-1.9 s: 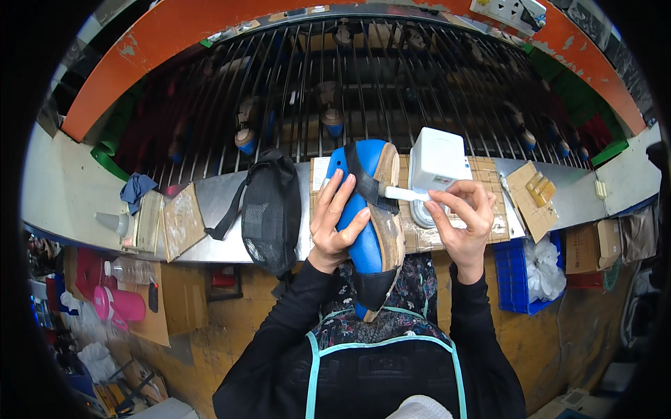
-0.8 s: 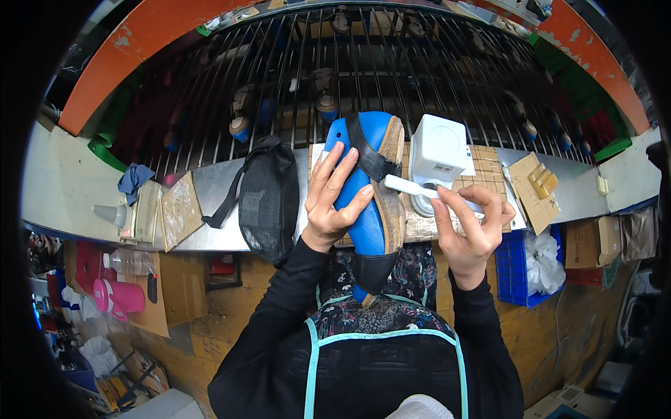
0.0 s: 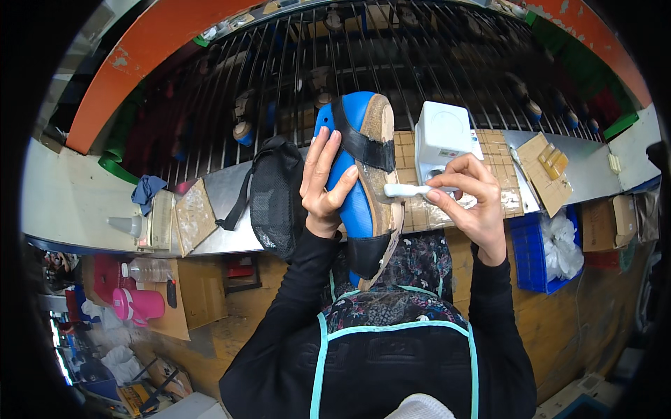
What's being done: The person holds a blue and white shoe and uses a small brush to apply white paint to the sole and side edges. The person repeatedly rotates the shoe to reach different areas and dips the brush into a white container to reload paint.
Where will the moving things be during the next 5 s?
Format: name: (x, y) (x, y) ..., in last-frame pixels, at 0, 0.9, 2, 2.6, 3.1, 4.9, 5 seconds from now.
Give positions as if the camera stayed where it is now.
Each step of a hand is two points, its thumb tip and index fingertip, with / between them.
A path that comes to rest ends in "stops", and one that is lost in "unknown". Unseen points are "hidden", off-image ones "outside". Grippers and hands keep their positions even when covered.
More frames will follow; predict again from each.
black-strapped sandal on blue last, marked 37: (365, 189) (362, 180) (359, 173) (359, 163) (357, 163) (391, 212) (392, 211)
small white brush: (417, 190) (429, 180) (421, 206) (425, 217) (417, 194) (421, 183) (422, 183)
left hand: (365, 170)/(359, 164) (362, 161)/(341, 153) (361, 156)/(341, 139) (349, 152)/(336, 128) (345, 155)/(334, 130) (390, 263)/(403, 225) (389, 264)/(404, 227)
right hand: (427, 197)/(432, 184) (432, 196)/(437, 185) (423, 212)/(429, 199) (427, 221)/(429, 211) (424, 204)/(429, 193) (417, 190)/(419, 176) (418, 191)/(420, 176)

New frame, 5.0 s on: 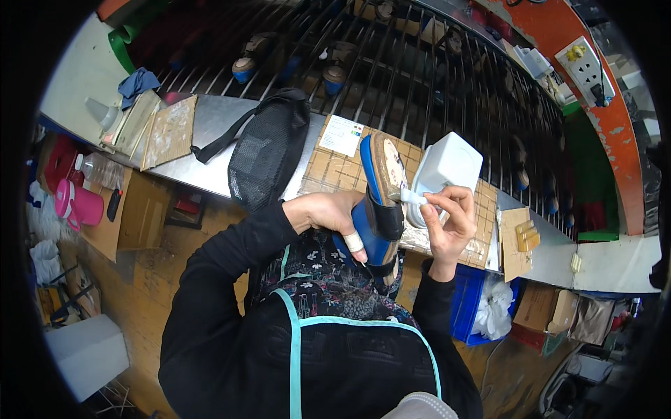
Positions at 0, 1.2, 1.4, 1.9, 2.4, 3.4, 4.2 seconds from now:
black-strapped sandal on blue last, marked 37: (380, 212) (377, 227) (364, 220) (325, 184) (336, 180) (364, 201) (376, 205)
small white brush: (425, 200) (420, 190) (417, 227) (442, 216) (438, 227) (410, 179) (424, 196)
left hand: (358, 261)/(382, 231) (349, 274)/(377, 252) (347, 268)/(371, 243) (265, 142)/(346, 141) (306, 144)/(345, 155) (359, 200)/(366, 187) (376, 195)/(379, 188)
right hand: (417, 205)/(427, 193) (420, 196)/(425, 187) (418, 226)/(422, 218) (447, 222)/(451, 222) (442, 227)/(439, 231) (413, 190)/(422, 181) (427, 205)/(436, 192)

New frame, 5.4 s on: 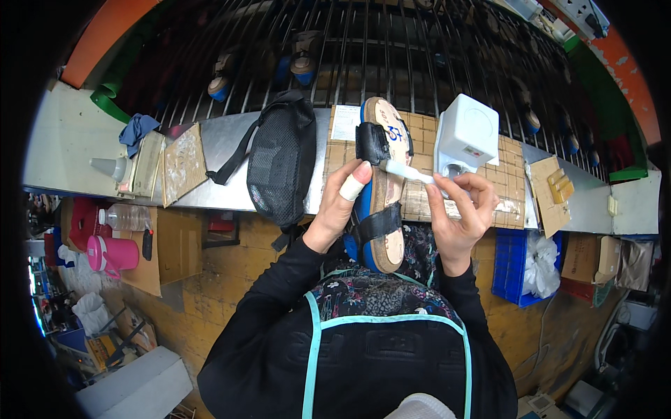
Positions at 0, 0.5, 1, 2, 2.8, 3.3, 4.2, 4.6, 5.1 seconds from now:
black-strapped sandal on blue last, marked 37: (380, 186) (379, 179) (382, 167) (360, 166) (371, 183) (369, 223) (382, 183) (371, 172) (377, 182)
small white brush: (421, 177) (419, 197) (423, 213) (413, 205) (412, 207) (393, 216) (440, 129) (435, 187) (443, 153)
left hand: (362, 163)/(377, 175) (364, 153)/(383, 156) (367, 136)/(388, 143) (349, 146)/(356, 140) (359, 136)/(382, 145) (373, 215)/(404, 205) (359, 160)/(386, 161) (364, 148)/(372, 150) (383, 167)/(371, 155)
right hand: (427, 188)/(437, 177) (424, 207)/(431, 195) (427, 220)/(434, 207) (419, 214)/(425, 201) (416, 211)/(420, 197) (401, 216)/(401, 200) (446, 143)/(454, 137) (441, 196)/(429, 203) (388, 178)/(430, 137)

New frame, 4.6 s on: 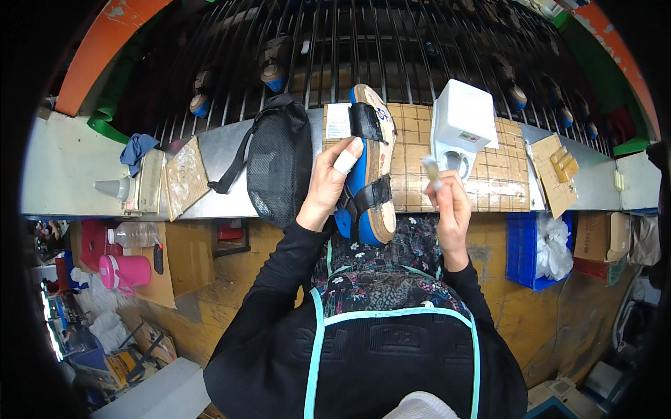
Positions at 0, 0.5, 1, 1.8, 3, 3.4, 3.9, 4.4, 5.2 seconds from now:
black-strapped sandal on blue last, marked 37: (368, 168) (372, 176) (376, 115) (379, 64) (370, 60) stops
small white brush: (433, 176) (437, 142) (543, 159) (526, 102) (558, 79) (561, 164) (477, 179) stops
black-strapped sandal on blue last: (513, 89) (513, 89) (513, 89) (507, 87) (525, 87) (464, 151) (304, 180) (323, 192) (402, 178)
left hand: (357, 145)/(367, 146) (378, 161)/(367, 151) (347, 109)/(383, 108) (351, 76)/(372, 74) (356, 95)/(391, 89) (438, 193)/(457, 164) (350, 194)/(295, 140) (347, 180)/(323, 136) (395, 164)/(390, 145)
right hand: (440, 185)/(429, 193) (383, 172)/(423, 126) (519, 152)/(526, 150) (513, 84)/(511, 95) (535, 75)/(549, 84) (522, 198)/(537, 172) (482, 184)/(484, 183) (475, 180)/(479, 181) (468, 186)/(477, 174)

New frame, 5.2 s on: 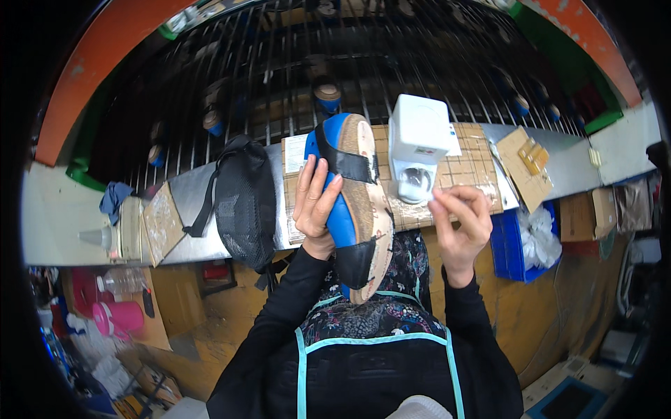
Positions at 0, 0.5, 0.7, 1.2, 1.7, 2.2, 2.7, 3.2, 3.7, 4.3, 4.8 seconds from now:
small white brush: (430, 194) (386, 183) (394, 162) (396, 182) (398, 183) (397, 189) (399, 181) (392, 232) (374, 201) (373, 195) (372, 194)
black-strapped sandal on blue last: (355, 207) (349, 224) (348, 224) (348, 224) (352, 223) (352, 221) (350, 220) (332, 214) (327, 215) stops
left hand: (350, 193)/(342, 176) (349, 213)/(339, 205) (350, 216)/(339, 208) (346, 215)/(343, 212) (350, 214)/(349, 209) (351, 210)/(349, 200) (353, 207)/(343, 194) (333, 201)/(322, 200) (329, 206)/(324, 204) (326, 204)/(321, 203) (323, 197)/(318, 193)
right hand: (427, 203)/(434, 190) (391, 194)/(394, 180) (398, 174)/(403, 160) (405, 191)/(407, 175) (408, 191)/(409, 179) (407, 198)/(407, 184) (406, 189)/(407, 174) (393, 235)/(393, 225) (381, 213)/(384, 198) (380, 205)/(384, 189) (384, 198)/(381, 184)

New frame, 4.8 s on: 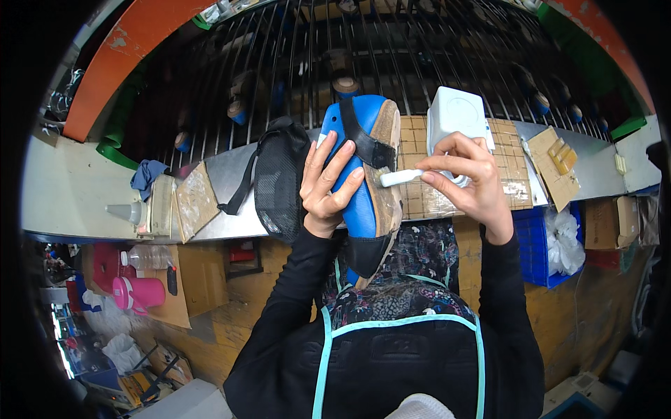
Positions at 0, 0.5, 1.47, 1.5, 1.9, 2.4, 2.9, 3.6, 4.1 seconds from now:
small white brush: (413, 175) (410, 192) (414, 202) (414, 205) (423, 192) (418, 208) (418, 195) (427, 166) (427, 183)
black-strapped sandal on blue last: (366, 189) (357, 176) (361, 181) (361, 181) (360, 173) (366, 170) (365, 167) (377, 151) (370, 145)
left hand: (366, 176)/(363, 169) (353, 159)/(348, 153) (360, 164)/(351, 160) (359, 163)/(350, 159) (358, 159)/(346, 150) (367, 159)/(351, 136) (360, 152)/(350, 131) (372, 137)/(356, 108) (357, 137)/(346, 105)
right hand: (424, 180)/(422, 166) (417, 196)/(415, 183) (420, 208)/(419, 193) (419, 211)/(419, 196) (424, 201)/(426, 190) (423, 214)/(422, 202) (420, 200)/(423, 187) (430, 177)/(430, 167) (430, 192)/(430, 179)

